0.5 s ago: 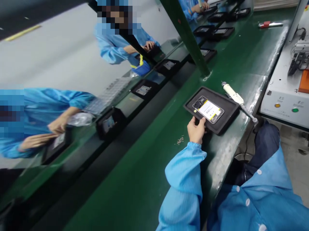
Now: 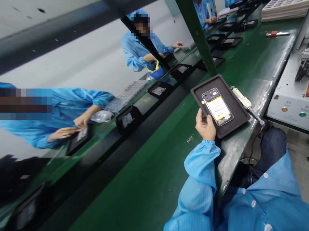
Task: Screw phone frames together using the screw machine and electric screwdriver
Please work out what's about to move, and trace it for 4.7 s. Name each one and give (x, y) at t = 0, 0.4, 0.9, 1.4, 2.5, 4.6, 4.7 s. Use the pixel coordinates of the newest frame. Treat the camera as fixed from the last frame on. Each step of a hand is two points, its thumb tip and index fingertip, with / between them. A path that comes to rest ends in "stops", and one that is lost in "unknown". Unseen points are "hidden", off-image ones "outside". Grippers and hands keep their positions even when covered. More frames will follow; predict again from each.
phone frame with white battery and yellow tabs: (217, 107) (211, 113) (167, 165) (134, 203) outside hidden hidden
black foam tray: (220, 107) (216, 112) (177, 151) (170, 163) outside hidden hidden
left hand: (208, 115)/(200, 107) (199, 121)/(190, 114) (165, 170)/(147, 166) (118, 210)/(126, 195) unknown

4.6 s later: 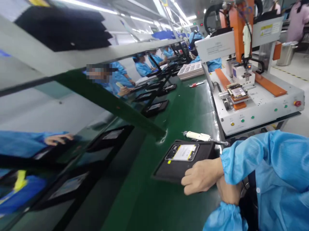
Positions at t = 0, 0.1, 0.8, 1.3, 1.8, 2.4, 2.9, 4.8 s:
phone frame with white battery and yellow tabs: (182, 152) (182, 152) (181, 152) (170, 173) (109, 222) (195, 158) (229, 69) hidden
phone frame with white battery and yellow tabs: (238, 92) (238, 92) (238, 92) (237, 91) (221, 114) (185, 164) stops
right hand: (189, 198)/(193, 193) (198, 198)/(200, 185) (205, 148)/(203, 145) (233, 97)/(233, 96) unknown

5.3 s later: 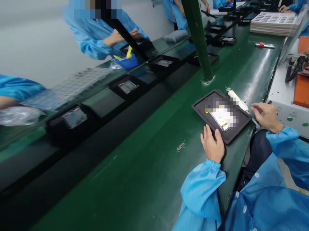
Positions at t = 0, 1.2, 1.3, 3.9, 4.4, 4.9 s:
phone frame with white battery and yellow tabs: (222, 117) (219, 116) (215, 121) hidden hidden hidden
left hand: (216, 131)/(208, 123) (217, 132)/(207, 122) (214, 133)/(201, 124) unknown
right hand: (253, 107)/(250, 106) (216, 121)/(229, 117) (214, 124)/(227, 119) unknown

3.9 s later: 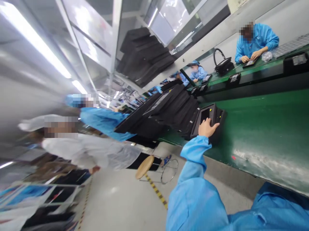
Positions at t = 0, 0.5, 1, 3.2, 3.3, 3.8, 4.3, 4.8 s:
left hand: (207, 118)/(204, 116) (211, 130)/(207, 124) unknown

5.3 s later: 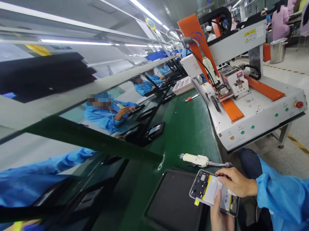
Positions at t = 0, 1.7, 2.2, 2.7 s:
phone frame with white battery and yellow tabs: (214, 193) (215, 191) (220, 190) (224, 188)
right hand: (218, 179)/(214, 178) (261, 97)/(264, 95) (269, 82)/(280, 87) unknown

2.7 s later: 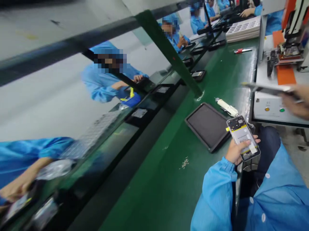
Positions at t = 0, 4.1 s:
left hand: (253, 141)/(252, 133) (204, 132)/(203, 135)

